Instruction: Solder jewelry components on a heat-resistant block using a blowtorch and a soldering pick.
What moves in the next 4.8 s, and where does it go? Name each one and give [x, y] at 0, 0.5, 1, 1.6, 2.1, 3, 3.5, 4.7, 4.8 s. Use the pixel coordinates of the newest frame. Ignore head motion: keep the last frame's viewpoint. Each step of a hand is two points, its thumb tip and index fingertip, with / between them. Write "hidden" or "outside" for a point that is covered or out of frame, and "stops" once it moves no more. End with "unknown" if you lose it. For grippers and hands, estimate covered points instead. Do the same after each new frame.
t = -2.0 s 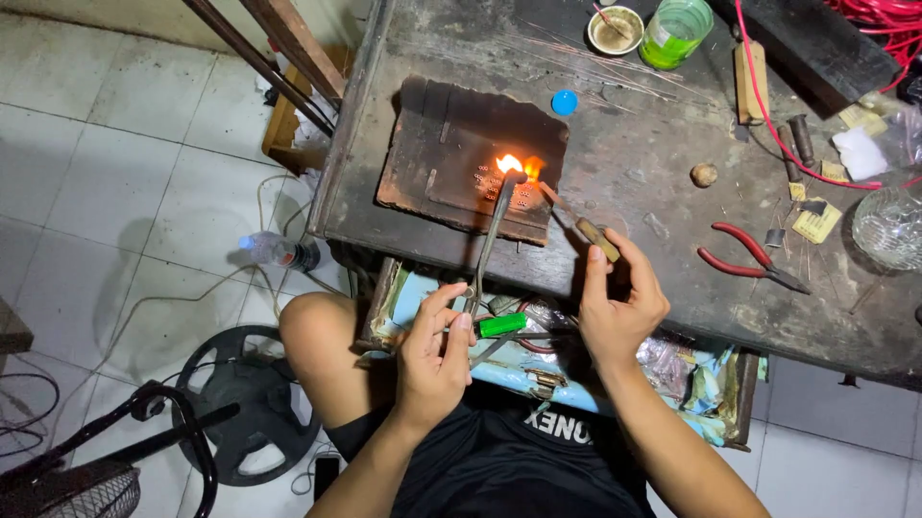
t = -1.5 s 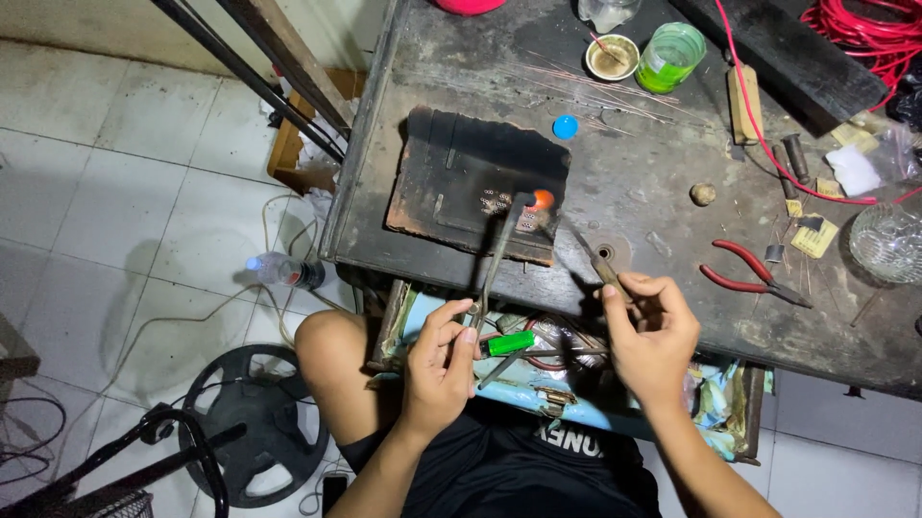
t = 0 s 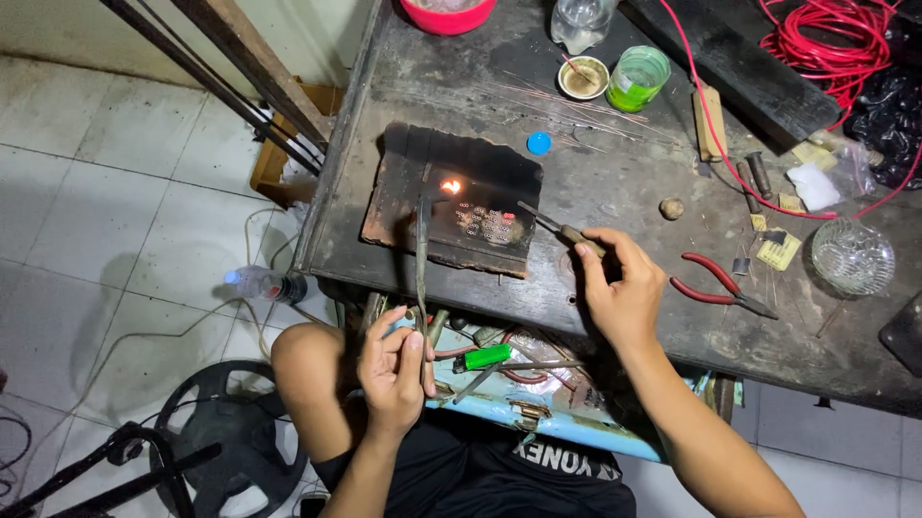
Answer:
metal blowtorch: [421, 289] [425, 291] [430, 293] [431, 293] [432, 293] [431, 295] [429, 295] [428, 300] [431, 309]
wooden-handled soldering pick: [565, 232] [563, 233] [558, 237] [559, 238] [552, 242] [554, 247] [546, 254] [537, 246] [539, 246]
left hand: [413, 338]/[407, 312] [416, 338]/[410, 312] [419, 341]/[414, 312] [420, 341]/[415, 312] [420, 341]/[416, 312] [419, 342]/[415, 313] [417, 343]/[412, 311] [417, 349]/[412, 318] [421, 358]/[416, 327]
right hand: [585, 244]/[586, 237] [583, 248]/[586, 240] [575, 248]/[578, 239] [576, 250]/[579, 241] [568, 255]/[573, 247] [568, 258]/[570, 250] [558, 266]/[561, 255] [552, 259]/[554, 248] [554, 258]/[556, 248]

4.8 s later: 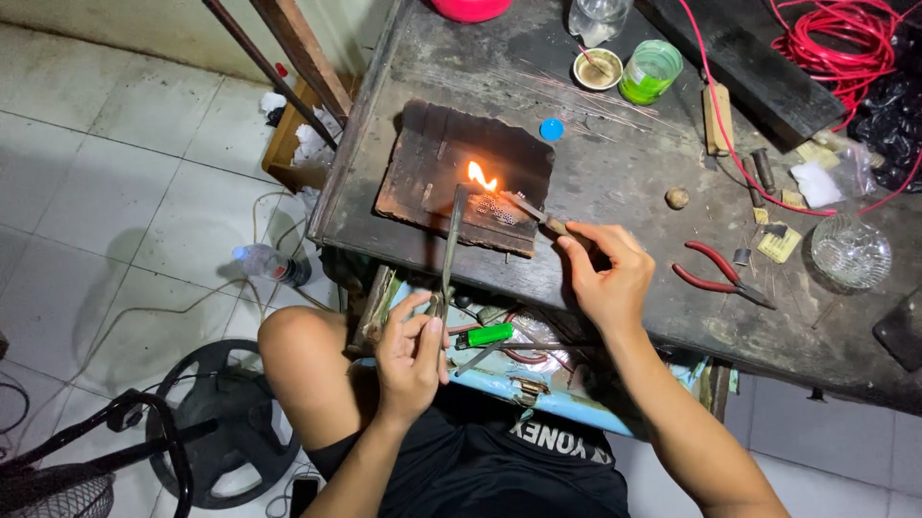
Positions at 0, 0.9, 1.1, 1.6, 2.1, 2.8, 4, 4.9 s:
metal blowtorch: [445, 278] [461, 309] [463, 303] [469, 297] [464, 298] [470, 297] stops
left hand: [433, 325]/[429, 294] [459, 360]/[449, 333] [460, 353]/[451, 324] [460, 347]/[456, 321] [456, 348]/[448, 322] [460, 348]/[457, 320] [461, 345]/[458, 318] [465, 342]/[461, 315]
right hand: [566, 236]/[569, 226] [576, 226]/[576, 220] stops

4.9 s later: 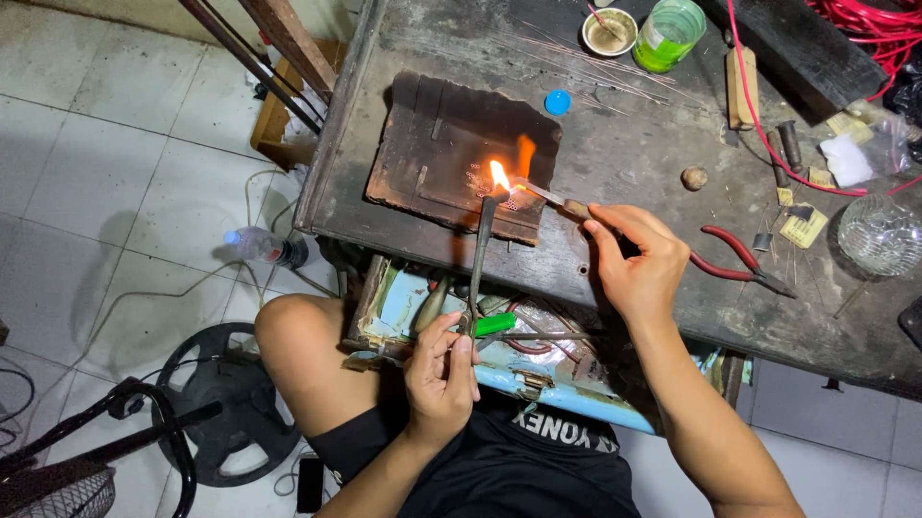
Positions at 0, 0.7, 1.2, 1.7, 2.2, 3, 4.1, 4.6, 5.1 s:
metal blowtorch: [474, 291] [475, 290] [476, 290] [475, 288] [471, 288] [437, 248] stops
left hand: [464, 345]/[459, 316] [463, 345]/[459, 316] [464, 345]/[460, 316] [463, 344]/[461, 316] [461, 343]/[457, 314] [428, 298]/[422, 271] stops

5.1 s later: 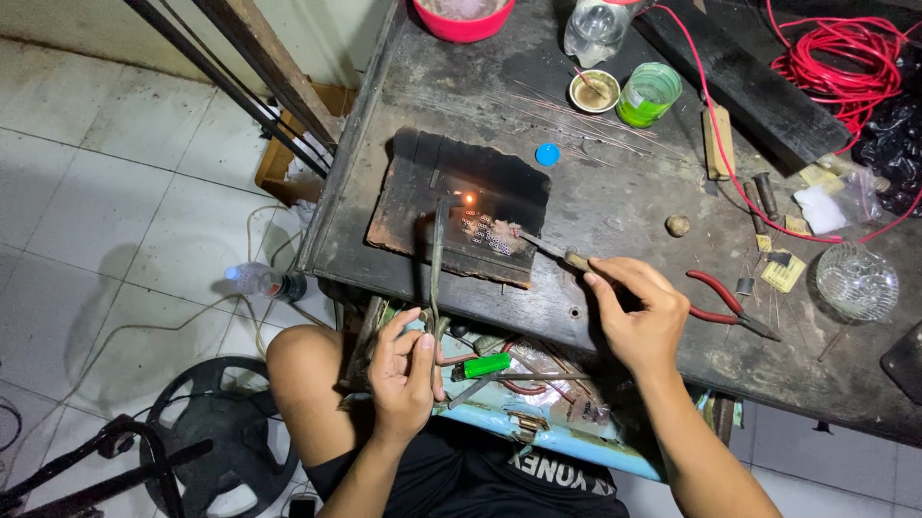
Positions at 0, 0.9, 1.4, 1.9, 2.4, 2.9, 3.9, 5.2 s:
metal blowtorch: [435, 292] [435, 292] [437, 291] [436, 292] [435, 296] [437, 298] [445, 349] [456, 353]
wooden-handled soldering pick: [572, 259] [575, 256] [557, 270] [577, 263] [554, 277] [566, 268] [557, 258] [552, 256]
left hand: [425, 341]/[421, 313] [426, 341]/[421, 313] [426, 342]/[421, 314] [426, 342]/[422, 314] [425, 344]/[422, 317] [425, 347]/[421, 316] [441, 403]/[433, 376] [447, 404]/[440, 374]
right hand: [591, 271]/[592, 264] [597, 269]/[596, 264] [573, 285]/[577, 276] [590, 281]/[596, 274] [575, 293]/[576, 285] [588, 283]/[588, 275] [575, 273]/[575, 266] [572, 271]/[572, 266]

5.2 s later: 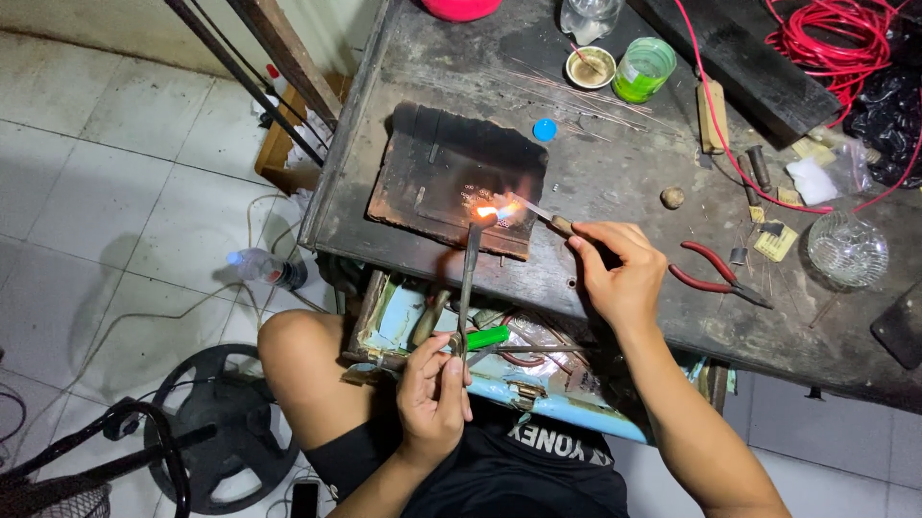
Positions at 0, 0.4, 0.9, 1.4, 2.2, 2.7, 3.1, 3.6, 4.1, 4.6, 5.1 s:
metal blowtorch: [462, 317] [462, 325] [464, 314] [468, 309] [471, 307] stops

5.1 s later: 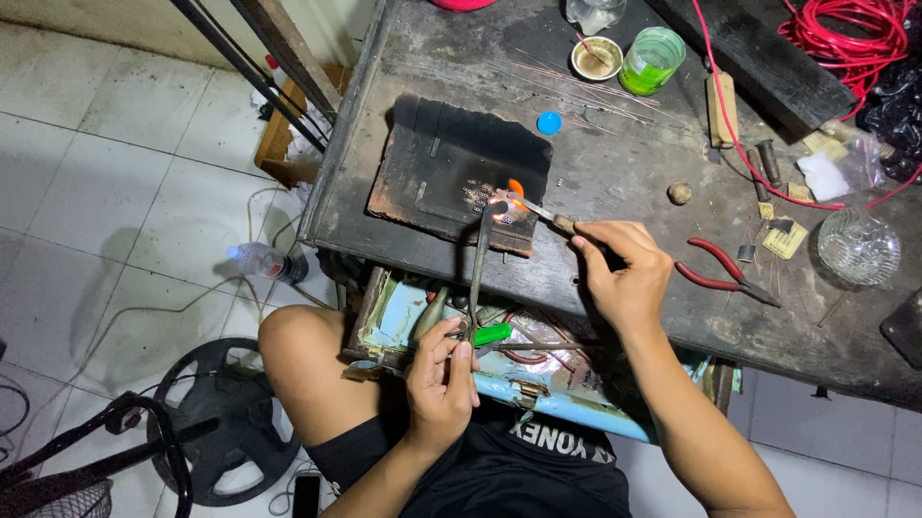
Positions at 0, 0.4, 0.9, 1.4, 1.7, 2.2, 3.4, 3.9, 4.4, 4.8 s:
metal blowtorch: [474, 298] [471, 298] [467, 293] [444, 279] stops
wooden-handled soldering pick: [560, 222] [561, 222] [561, 221] [562, 220] [568, 218] [571, 220] [573, 222] stops
left hand: [463, 350]/[459, 322] [461, 349]/[457, 321] [458, 346]/[454, 318] [439, 331]/[431, 303] [431, 324]/[422, 298] stops
right hand: [578, 234]/[578, 231] [578, 234]/[578, 231] [578, 233]/[579, 230] [579, 234]/[580, 229] [587, 231]/[586, 229] [589, 234]/[589, 230] [592, 234]/[591, 232] [593, 234]/[592, 231] stops

